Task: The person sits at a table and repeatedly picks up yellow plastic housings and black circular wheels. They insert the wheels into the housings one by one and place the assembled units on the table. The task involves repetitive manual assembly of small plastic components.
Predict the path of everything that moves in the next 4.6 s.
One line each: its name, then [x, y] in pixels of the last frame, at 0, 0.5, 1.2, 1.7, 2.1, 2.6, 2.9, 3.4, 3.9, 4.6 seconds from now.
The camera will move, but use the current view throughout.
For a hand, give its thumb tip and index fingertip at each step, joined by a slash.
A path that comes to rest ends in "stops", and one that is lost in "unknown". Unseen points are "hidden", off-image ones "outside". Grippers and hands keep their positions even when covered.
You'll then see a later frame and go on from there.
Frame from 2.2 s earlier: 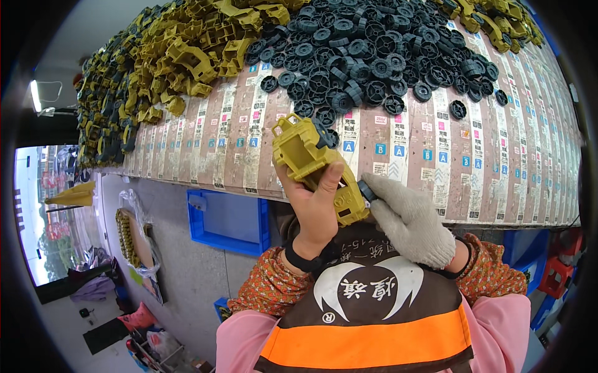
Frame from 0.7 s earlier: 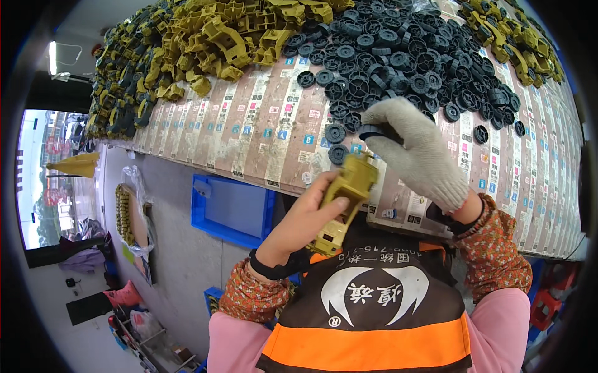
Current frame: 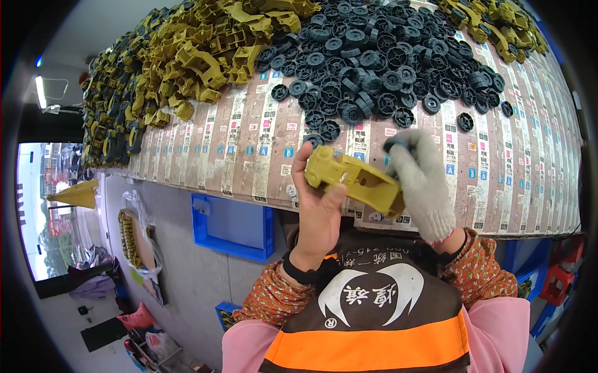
yellow plastic toy car housing: [355, 181] [351, 207] [366, 201] [343, 199] [335, 192] [330, 190] [329, 190] [330, 190] [332, 190] [335, 193]
black plastic wheel: [396, 145] [372, 160] [386, 180] [355, 158] [338, 149] [327, 145] [324, 144] [325, 144] [324, 144] hidden
black plastic wheel: [403, 117] [403, 117] [403, 117] [401, 116] [403, 130] [405, 164] [401, 180] [401, 187] [371, 201] hidden
left hand: [338, 185]/[310, 141] [344, 179]/[337, 151] [380, 211]/[359, 164] [338, 166]/[330, 142] [324, 158]/[318, 141] [309, 158]/[310, 143] [304, 158]/[306, 142] [301, 156]/[308, 143] [304, 161]/[295, 138] [347, 199]/[281, 163]
right hand: [393, 151]/[393, 143] [378, 169]/[374, 149] [392, 193]/[384, 175] [407, 112]/[420, 108] [407, 128]/[411, 116] [412, 163]/[414, 153] [405, 173]/[406, 156] [404, 191]/[406, 174] [376, 211]/[370, 191] [378, 229]/[377, 193]

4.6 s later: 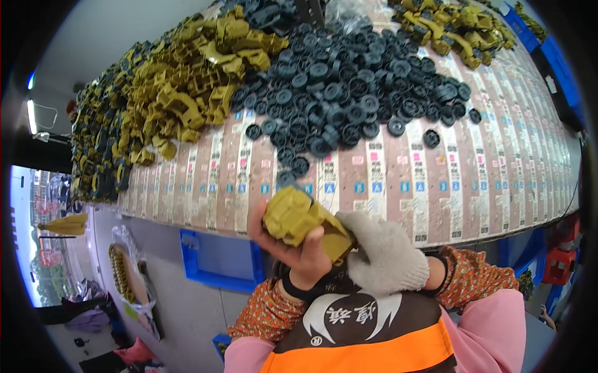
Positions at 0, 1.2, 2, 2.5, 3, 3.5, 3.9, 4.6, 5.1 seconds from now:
yellow plastic toy car housing: hidden hidden [213, 138] [290, 201] [323, 214] [323, 223] [323, 219] [326, 218] [313, 212]
black plastic wheel: hidden hidden hidden hidden [340, 184] [334, 186] [333, 194] [335, 189] [314, 176]
black plastic wheel: [431, 139] [431, 139] [431, 139] [431, 139] [431, 139] [431, 139] [431, 139] [426, 146] [423, 150]
left hand: [315, 229]/[255, 201] [225, 119]/[213, 107] [208, 158]/[222, 139] [264, 220]/[289, 173] [325, 213]/[310, 176] [316, 208]/[315, 186] [332, 216]/[311, 187] [327, 206]/[317, 184] [307, 192]/[308, 181]
right hand: [352, 252]/[346, 219] [432, 109]/[424, 91] [392, 144]/[386, 129] [361, 135]/[358, 129] [344, 192]/[337, 170] [340, 195]/[338, 178] [346, 206]/[340, 195] [428, 134]/[427, 129] [420, 155]/[427, 140]

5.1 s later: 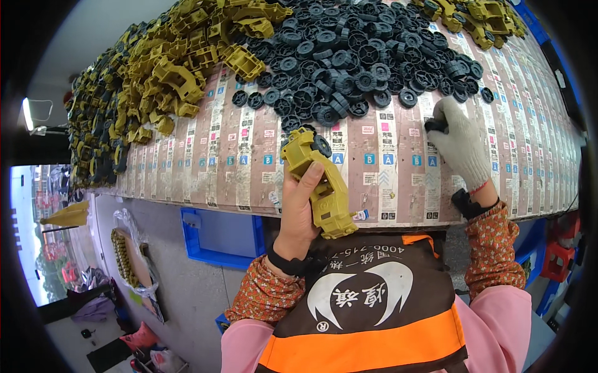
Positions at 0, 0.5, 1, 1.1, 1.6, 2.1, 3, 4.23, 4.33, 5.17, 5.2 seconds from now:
yellow plastic toy car housing: [320, 184] [315, 180] [315, 180] [315, 181] [312, 182] [335, 180] [316, 186] [340, 206] stops
black plastic wheel: [321, 145] [307, 140] [306, 140] [306, 142] [312, 148] hidden hidden hidden hidden hidden hidden
black plastic wheel: [435, 125] [358, 191] [359, 195] [361, 194] [359, 199] hidden hidden hidden hidden hidden hidden
left hand: [314, 162]/[315, 151] [307, 158]/[305, 149] [310, 165]/[292, 149] [313, 167]/[290, 149] [331, 177]/[281, 155] [356, 183]/[325, 140] [292, 162]/[298, 150] [349, 188]/[321, 145] [352, 189]/[323, 145] stops
right hand: [433, 129]/[440, 115] [363, 200]/[359, 184] [370, 203]/[360, 187] [373, 200]/[361, 186] [372, 213]/[362, 195] [382, 182]/[373, 142] [384, 102]/[398, 93] [370, 165]/[352, 158] stops

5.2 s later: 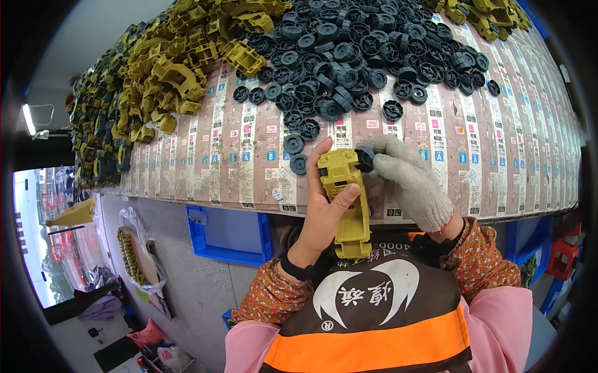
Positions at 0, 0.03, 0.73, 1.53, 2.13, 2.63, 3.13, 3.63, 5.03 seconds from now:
yellow plastic toy car housing: [347, 203] [347, 203] [346, 200] [359, 194] [332, 187] [329, 184] [330, 182] [329, 182] [418, 53]
black plastic wheel: [364, 159] [365, 159] [361, 157] [378, 163] [331, 143] [320, 139] [322, 141] [319, 142] [393, 17]
black plastic wheel: [392, 110] [392, 110] [392, 110] [392, 110] [391, 114] [367, 192] [366, 189] [365, 189] [414, 77]
left hand: [359, 186]/[328, 141] [359, 186]/[328, 141] [359, 184]/[327, 141] [375, 197]/[349, 147] [330, 164]/[305, 134] [329, 165]/[293, 138] [334, 165]/[291, 139] [333, 166]/[287, 140] [323, 160]/[296, 121]
right hand: [379, 157]/[361, 152] [377, 157]/[361, 152] [372, 163]/[365, 155] [383, 187]/[376, 164] [400, 110]/[401, 100] [374, 198]/[373, 182] [377, 199]/[374, 180] [376, 201]/[372, 183] [413, 81]/[416, 81]

